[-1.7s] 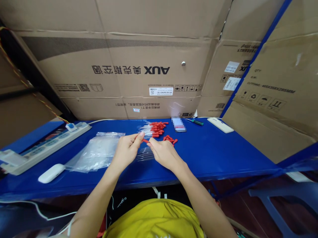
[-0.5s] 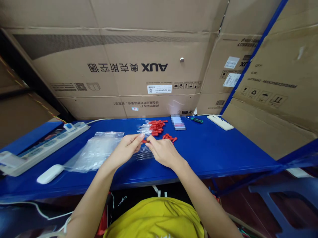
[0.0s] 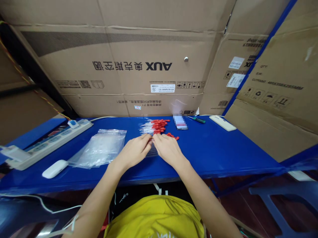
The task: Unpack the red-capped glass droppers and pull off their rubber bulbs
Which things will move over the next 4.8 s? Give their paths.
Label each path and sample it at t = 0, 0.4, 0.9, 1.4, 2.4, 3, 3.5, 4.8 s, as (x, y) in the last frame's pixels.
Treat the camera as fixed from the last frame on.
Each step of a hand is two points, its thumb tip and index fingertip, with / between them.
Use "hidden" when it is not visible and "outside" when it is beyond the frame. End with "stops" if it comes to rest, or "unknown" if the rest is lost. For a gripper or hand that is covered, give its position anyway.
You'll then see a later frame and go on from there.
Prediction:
red rubber bulb: hidden hidden hidden (152, 138) hidden hidden (151, 141) (113, 113)
clear glass dropper tube: hidden hidden hidden hidden hidden hidden (159, 143) (177, 129)
left hand: (151, 142)/(151, 144) (148, 142)/(148, 145) (147, 142)/(148, 146) (151, 142)/(153, 141) (152, 145)/(150, 147) (152, 145)/(151, 147) (150, 144)/(147, 147) (108, 114)/(115, 121)
right hand: (154, 141)/(155, 142) (154, 144)/(151, 141) (154, 144)/(151, 141) (155, 140)/(156, 142) (153, 144)/(155, 144) (154, 143)/(156, 144) (154, 143)/(157, 145) (175, 127)/(172, 134)

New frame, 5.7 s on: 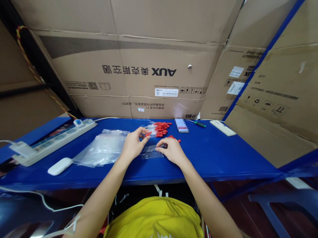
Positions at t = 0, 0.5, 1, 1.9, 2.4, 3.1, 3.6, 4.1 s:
red rubber bulb: (148, 134) (159, 135) (177, 136) hidden hidden hidden hidden hidden
red rubber bulb: hidden hidden hidden hidden (164, 125) (158, 137) (155, 139) (155, 140)
clear glass dropper tube: hidden hidden hidden hidden (155, 124) (151, 134) (156, 139) (161, 143)
left hand: (149, 136)/(148, 134) (155, 140)/(157, 138) (156, 141)/(156, 139) (160, 147)/(160, 144) (158, 143)/(159, 141) (154, 137)/(155, 139) (156, 138)/(152, 146) (152, 133)/(147, 145)
right hand: (156, 148)/(157, 148) (158, 145)/(157, 137) (179, 137)/(178, 137) (176, 134)/(173, 130) (163, 126)/(160, 124) (157, 139)/(156, 134) (156, 144)/(154, 143) (155, 143)/(156, 145)

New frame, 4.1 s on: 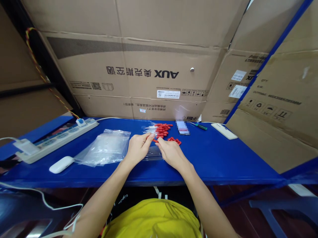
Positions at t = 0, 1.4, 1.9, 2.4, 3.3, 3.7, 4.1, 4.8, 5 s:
red rubber bulb: (156, 141) (150, 137) (158, 140) (175, 138) hidden hidden hidden hidden hidden
clear glass dropper tube: (161, 144) (156, 150) hidden hidden hidden hidden hidden hidden hidden
red rubber bulb: hidden hidden hidden hidden (166, 125) (168, 117) (162, 128) (157, 140) (155, 141)
clear glass dropper tube: hidden hidden hidden hidden (156, 124) (161, 123) (151, 128) (156, 137) (157, 139)
left hand: (153, 135)/(148, 146) (152, 138)/(150, 137) (158, 141)/(156, 145) (155, 143)/(155, 142) (153, 140)/(154, 140) (150, 134)/(151, 131) (151, 133)/(153, 137) (155, 138)/(150, 146) (154, 136)/(146, 146)
right hand: (156, 144)/(157, 146) (158, 151)/(158, 150) (158, 146)/(156, 143) (177, 137)/(177, 140) (166, 126)/(163, 123) (169, 117)/(168, 116) (161, 136)/(163, 126) (156, 145)/(156, 146) (155, 145)/(157, 147)

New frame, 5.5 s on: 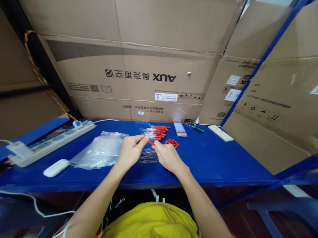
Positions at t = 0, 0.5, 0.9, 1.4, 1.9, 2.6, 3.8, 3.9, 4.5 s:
left hand: (148, 136)/(140, 148) (147, 135)/(138, 148) (147, 135)/(138, 148) (146, 135)/(138, 148) (151, 145)/(152, 143) (153, 149)/(151, 151) (153, 146)/(154, 147) stops

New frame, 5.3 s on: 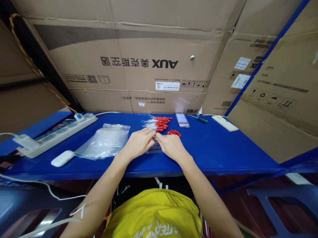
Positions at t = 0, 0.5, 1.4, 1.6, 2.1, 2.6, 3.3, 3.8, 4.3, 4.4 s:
red rubber bulb: hidden hidden (155, 134) (154, 132) (108, 108) (143, 124) (156, 135) (175, 131) hidden hidden
clear glass dropper tube: hidden hidden hidden (161, 136) (179, 123) (154, 141) hidden hidden hidden hidden
left hand: (153, 138)/(153, 141) (152, 139)/(154, 141) (152, 130)/(149, 138) (152, 129)/(149, 137) (102, 105)/(105, 110) (147, 125)/(145, 123) (158, 135)/(154, 141) (162, 142)/(160, 138) (163, 143)/(163, 141) (162, 141)/(163, 141)
right hand: (157, 139)/(157, 138) (157, 139)/(156, 138) (157, 137)/(159, 137) (156, 136)/(158, 137) (178, 123)/(174, 126) (156, 140)/(157, 140) (156, 140)/(156, 137) (176, 131)/(175, 130) (171, 127)/(170, 124) (168, 123)/(165, 119)

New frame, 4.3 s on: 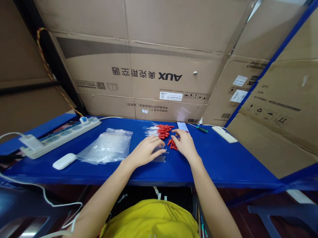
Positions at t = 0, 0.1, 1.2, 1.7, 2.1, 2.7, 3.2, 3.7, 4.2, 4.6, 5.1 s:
red rubber bulb: hidden (169, 128) (158, 130) (159, 135) (159, 144) (157, 143) (169, 139) (161, 142) hidden hidden hidden
clear glass dropper tube: hidden (160, 126) (152, 129) (155, 135) (158, 139) (163, 147) (176, 145) hidden hidden hidden hidden
left hand: (165, 150)/(165, 148) (164, 148)/(165, 148) (156, 138)/(154, 131) (156, 139)/(156, 140) (159, 140)/(152, 149) (158, 137)/(147, 146) (133, 122)/(132, 131) (161, 146)/(161, 144) (158, 150)/(156, 152) stops
right hand: (173, 135)/(172, 132) (170, 131)/(168, 127) (156, 130)/(156, 131) (157, 137)/(157, 137) (159, 147)/(161, 149) (158, 147)/(160, 149) (172, 141)/(174, 143) (163, 145)/(163, 145) (161, 149)/(162, 150) stops

